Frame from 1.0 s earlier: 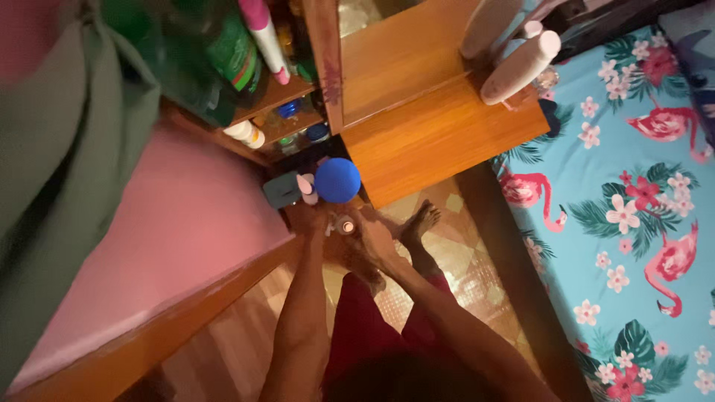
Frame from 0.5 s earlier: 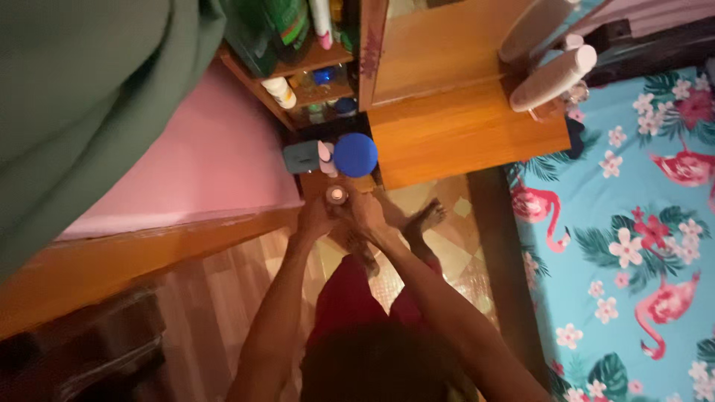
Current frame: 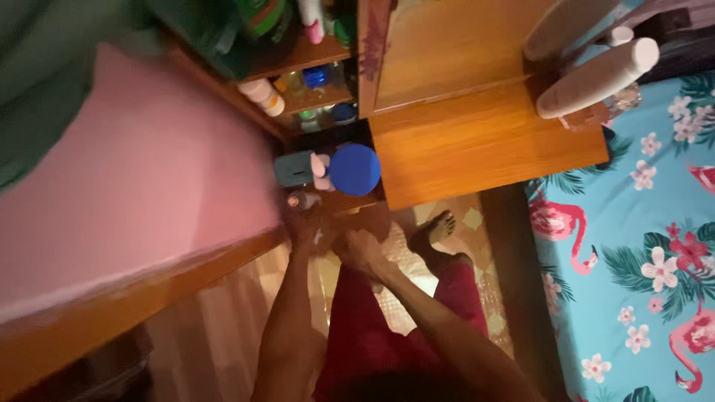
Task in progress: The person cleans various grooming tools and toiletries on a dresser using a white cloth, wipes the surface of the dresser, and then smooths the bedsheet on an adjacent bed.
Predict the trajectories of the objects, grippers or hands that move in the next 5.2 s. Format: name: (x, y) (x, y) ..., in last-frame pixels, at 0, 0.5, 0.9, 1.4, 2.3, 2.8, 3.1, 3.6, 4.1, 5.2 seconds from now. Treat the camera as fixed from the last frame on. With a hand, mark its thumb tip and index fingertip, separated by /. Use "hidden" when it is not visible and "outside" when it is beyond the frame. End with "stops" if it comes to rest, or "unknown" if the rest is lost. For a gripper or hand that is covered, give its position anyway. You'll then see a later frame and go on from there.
small clear glass bottle with metallic cap: (299, 201) (296, 174) stops
tall white lotion bottle: (598, 78) (598, 78) (598, 78) (598, 78) (639, 60) (651, 60) (532, 134) (271, 243) (285, 210) (288, 188)
pink glass perfume bottle: (601, 109) (601, 109) (601, 109) (601, 109) (643, 89) (648, 101) (620, 132) (400, 207) (341, 228) (333, 225)
small white cloth: (317, 236) (323, 249) (372, 311) (512, 209) hidden hidden hidden hidden (317, 250) (320, 218)
left hand: (308, 200)/(301, 197) (311, 214)/(308, 212) (380, 259)/(383, 257) (558, 153)/(554, 155) (612, 108)/(568, 65) (641, 85)/(609, 71) (531, 153)/(498, 138) (293, 241)/(283, 228) (303, 206)/(287, 204) (303, 188)/(294, 190)
right hand: (337, 246)/(344, 251) (363, 247)/(359, 224) (472, 221)/(470, 203) (617, 169)/(608, 157) (602, 102)/(611, 98) (597, 116)/(598, 105) (559, 144)/(564, 143) (399, 200)/(406, 203) (347, 216)/(353, 192) (338, 207)/(352, 202)

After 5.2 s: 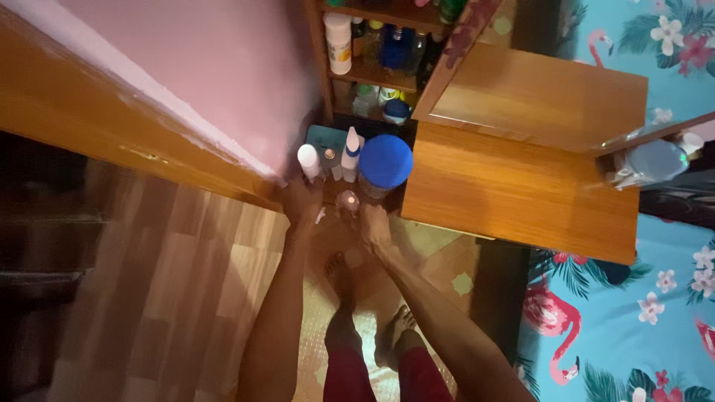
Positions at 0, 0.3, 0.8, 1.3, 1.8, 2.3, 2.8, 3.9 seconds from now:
pink glass perfume bottle: (347, 204) (342, 202) (351, 191) (356, 162) (356, 162) (356, 162) (356, 162) hidden
small white cloth: (321, 214) (325, 240) (342, 239) (344, 253) (346, 268) (402, 255) (447, 273) (625, 276)
left hand: (319, 177)/(309, 176) (335, 212)/(330, 213) (345, 212)/(340, 212) (346, 211)/(341, 211) (349, 237)/(346, 235) (411, 201)/(409, 199) (490, 206)/(485, 213) (657, 207)/(645, 212)
right hand: (343, 213)/(358, 215) (334, 210)/(346, 207) (334, 201)/(345, 189) (348, 216)/(354, 216) (373, 237)/(375, 224) (445, 219)/(444, 206) (541, 259)/(533, 246) (677, 239)/(656, 223)

